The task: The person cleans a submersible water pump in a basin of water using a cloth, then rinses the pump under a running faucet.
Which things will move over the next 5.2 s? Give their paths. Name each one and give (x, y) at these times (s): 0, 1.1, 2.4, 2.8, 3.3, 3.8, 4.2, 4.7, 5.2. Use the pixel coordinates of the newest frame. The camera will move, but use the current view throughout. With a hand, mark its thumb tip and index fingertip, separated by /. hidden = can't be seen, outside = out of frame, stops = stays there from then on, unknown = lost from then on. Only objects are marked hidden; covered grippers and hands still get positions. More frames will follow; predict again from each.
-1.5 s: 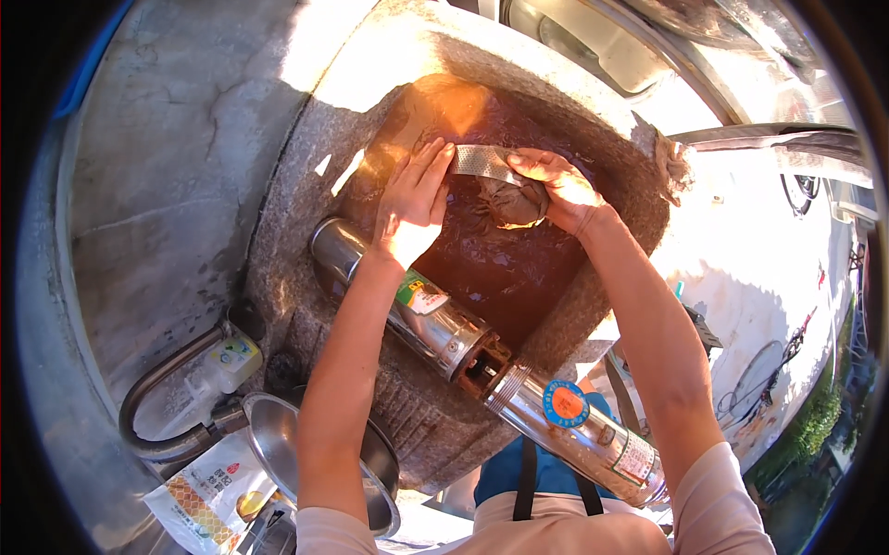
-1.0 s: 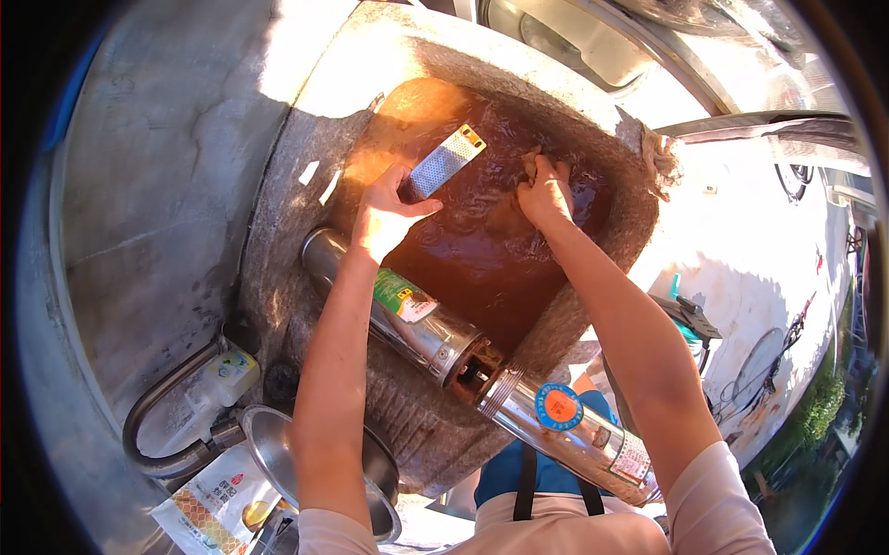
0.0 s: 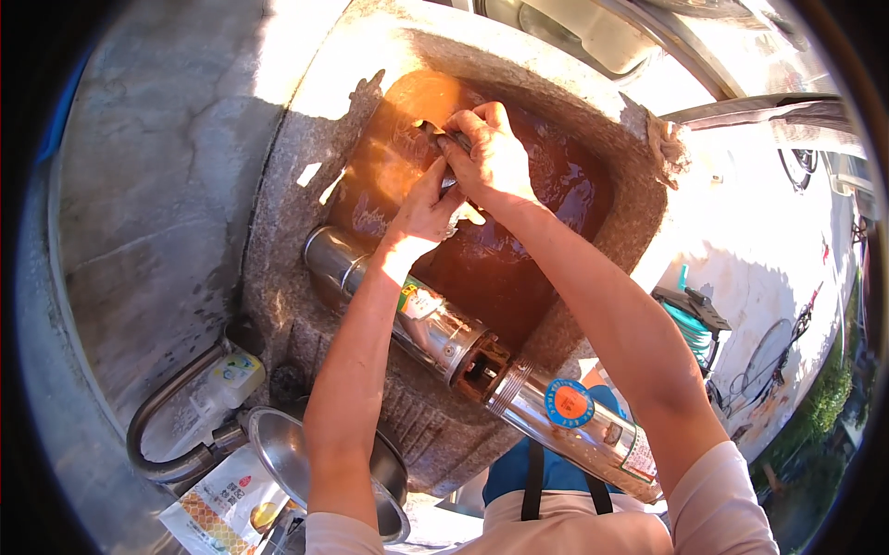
perforated metal strip: (447, 169) (449, 190) (441, 187) (409, 187) (449, 183) (428, 184) (418, 192) (368, 236) (362, 351)
brown cleaning cloth: (461, 142) (474, 159) (513, 184) (483, 190) (457, 177) (460, 222) (509, 186) (510, 231) (574, 247)
left hand: (462, 187)/(465, 159) (469, 188)/(479, 173) (453, 174)/(459, 159) (376, 145)/(387, 134) (405, 151)/(430, 153) (388, 147)/(415, 142) (388, 158)/(409, 155) (325, 198)/(348, 211) (305, 340)/(342, 366)
right hand: (445, 146)/(450, 131) (460, 182)/(463, 158) (520, 144)/(530, 134) (475, 187)/(466, 176) (451, 189)/(453, 165) (466, 237)/(461, 211) (523, 191)/(510, 163) (539, 229)/(531, 204) (592, 266)/(571, 230)

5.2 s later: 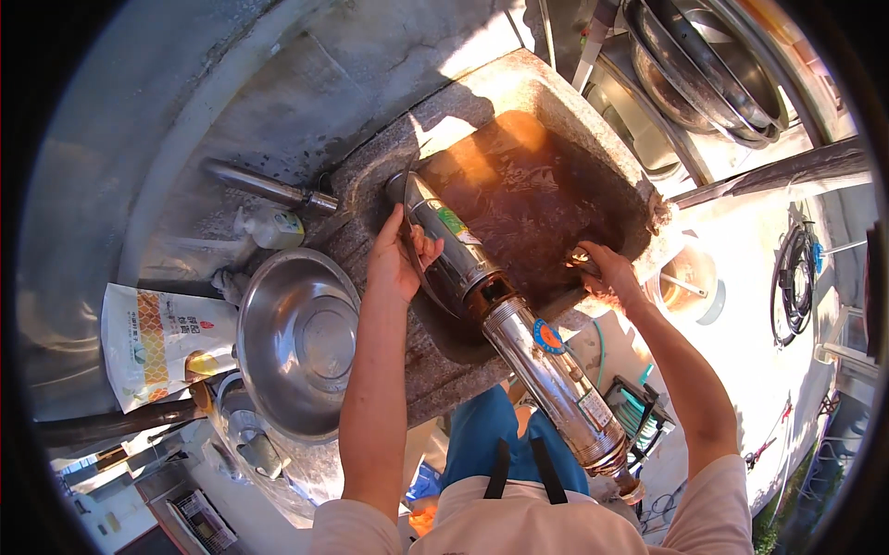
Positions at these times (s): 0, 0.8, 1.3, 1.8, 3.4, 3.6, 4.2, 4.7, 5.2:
perforated metal strip: (411, 250) (414, 304) (396, 372) (393, 394) (389, 350) stops
brown cleaning cloth: (581, 259) (577, 253) (583, 248) (586, 247) (533, 209) (514, 180) (536, 178) (532, 187) (605, 232)
left hand: (395, 204)/(407, 236) (427, 309)/(419, 317) (409, 383)/(380, 357) (427, 394)/(399, 376) (486, 358)/(480, 360) stops
right hand: (588, 277)/(582, 248) (579, 265)/(577, 235) (582, 259)/(580, 231) (586, 260)/(584, 230) (545, 193)/(526, 175) (553, 158)/(528, 143) (529, 195)/(528, 178) (538, 221)/(530, 195) (592, 220)/(607, 225)

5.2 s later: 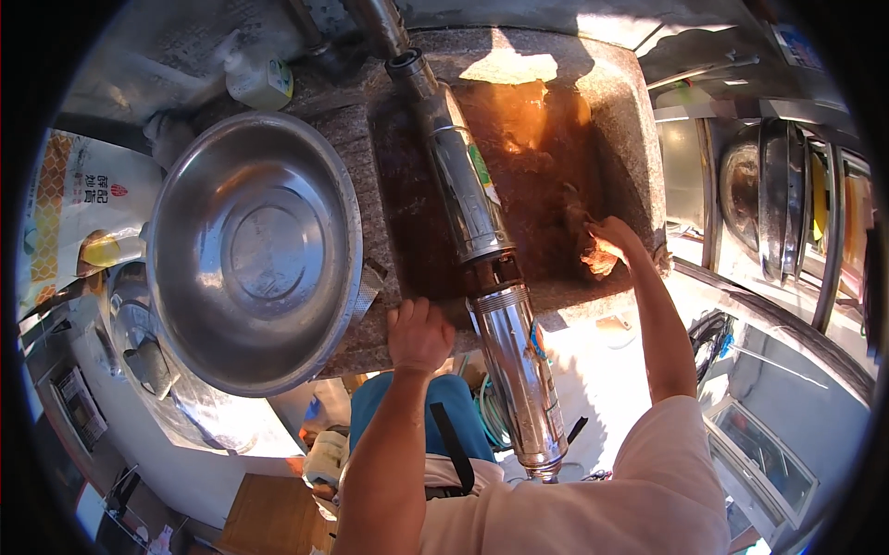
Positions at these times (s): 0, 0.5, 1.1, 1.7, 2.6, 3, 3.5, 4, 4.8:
brown cleaning cloth: (592, 243) (580, 240) (587, 243) (594, 246) (573, 143) (552, 159) (559, 93) (479, 103) (450, 146)
right hand: (584, 225)/(593, 235) (507, 187)/(505, 180) (515, 172)/(511, 169) (579, 240)/(583, 225) (547, 166)/(555, 154) (555, 184)/(567, 173) (559, 84)/(576, 83) (479, 121)/(480, 100) (489, 172)/(476, 165)

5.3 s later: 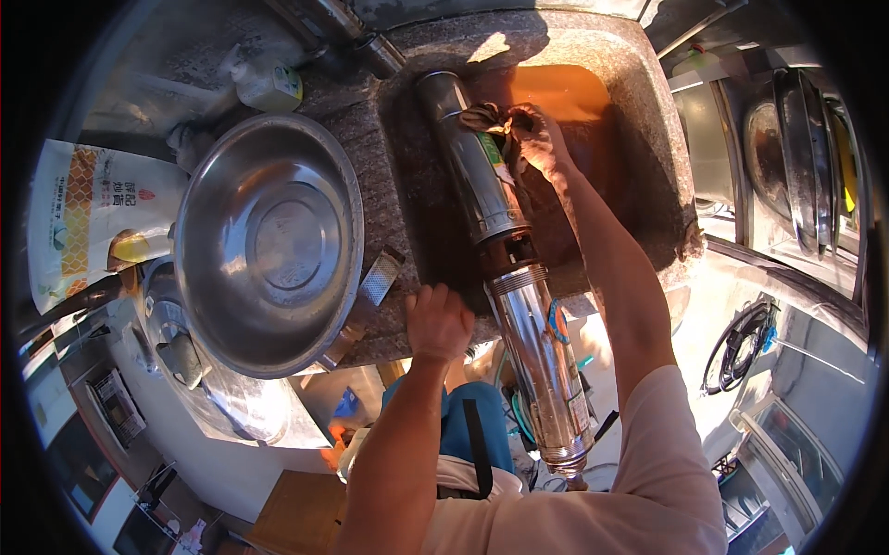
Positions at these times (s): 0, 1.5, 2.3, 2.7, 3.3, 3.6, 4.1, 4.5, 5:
brown cleaning cloth: (503, 132) (599, 191) (563, 173) (567, 165) (552, 160) (580, 183) (534, 172) (548, 195) (530, 211)
left hand: (471, 306)/(463, 305) (458, 305)/(452, 302) (544, 117)/(563, 138) (541, 142)/(564, 146) (564, 152)/(552, 137) (491, 116)/(529, 126) (480, 101)/(508, 105) (518, 171)/(537, 182) (508, 197)/(515, 210)
right hand: (526, 137)/(519, 118) (627, 174)/(628, 167) (599, 165)/(590, 143) (553, 161)/(571, 150) (586, 172)/(600, 163) (579, 210)/(598, 200) (570, 167)/(543, 142) (532, 178)/(540, 180) (539, 190)/(534, 204)

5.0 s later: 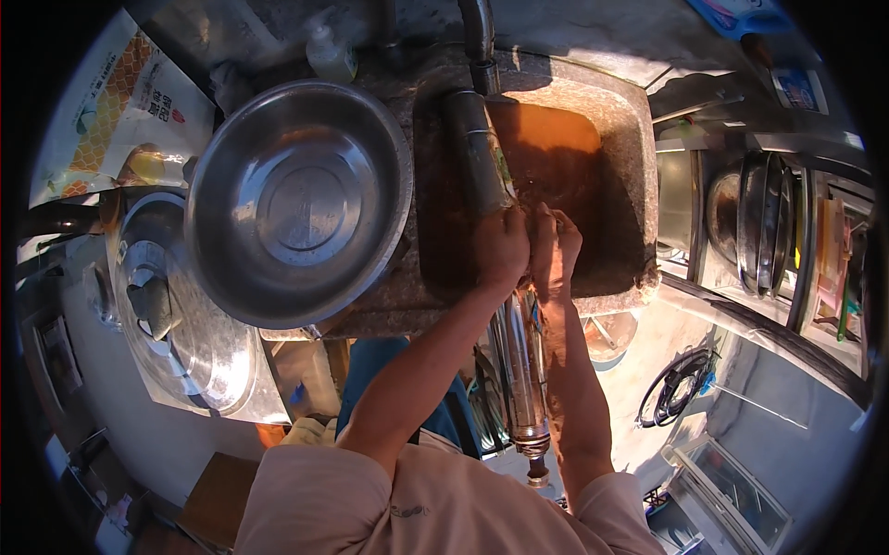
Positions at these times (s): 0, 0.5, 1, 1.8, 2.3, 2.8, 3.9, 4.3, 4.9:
brown cleaning cloth: (529, 222) (470, 198) (466, 211) (471, 144) (500, 108) (482, 180) (423, 152) (444, 130) (469, 175)
left hand: (515, 207)/(515, 219) (461, 191)/(460, 196) (451, 217)/(446, 211) (477, 130)/(461, 123) (490, 101)/(487, 92) (479, 80)/(481, 81) (508, 102)/(502, 99) (451, 56)/(451, 55) (461, 157)/(460, 152)
right hand: (543, 206)/(533, 217) (487, 136)/(499, 122) (436, 71)/(435, 56) (527, 69)/(507, 67) (510, 100)/(488, 99) (484, 134)/(469, 138) (473, 172)/(489, 166) (426, 85)/(439, 84) (456, 119)/(467, 116)

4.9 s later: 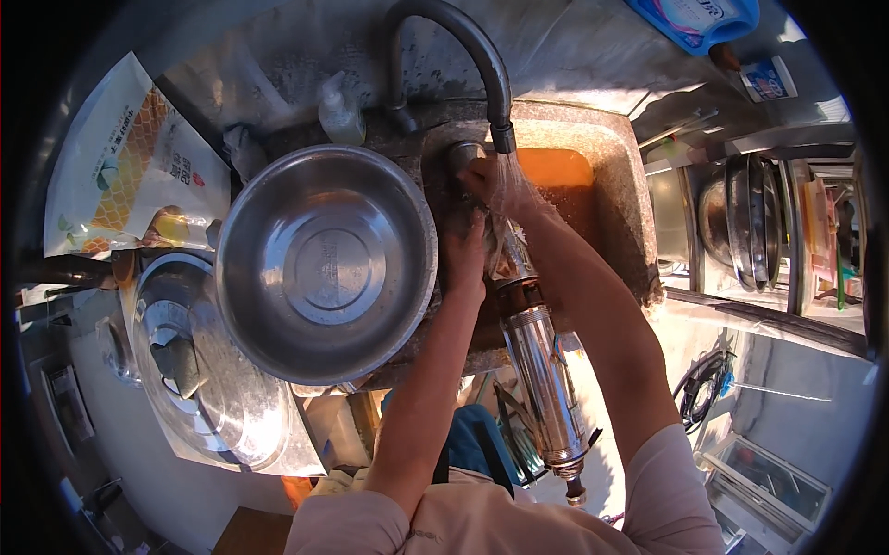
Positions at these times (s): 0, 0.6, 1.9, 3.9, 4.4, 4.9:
brown cleaning cloth: (479, 229) (535, 246) (546, 290) (566, 304) (538, 268) (515, 269)
left hand: (471, 213)/(469, 208) (492, 230)/(521, 219) (526, 277)/(522, 286) (487, 344)/(474, 340) stops
right hand: (462, 177)/(471, 173) (573, 225)/(534, 224) (545, 281)/(546, 277) (571, 313)/(579, 284) (534, 271)/(543, 260) (508, 277)/(522, 248)

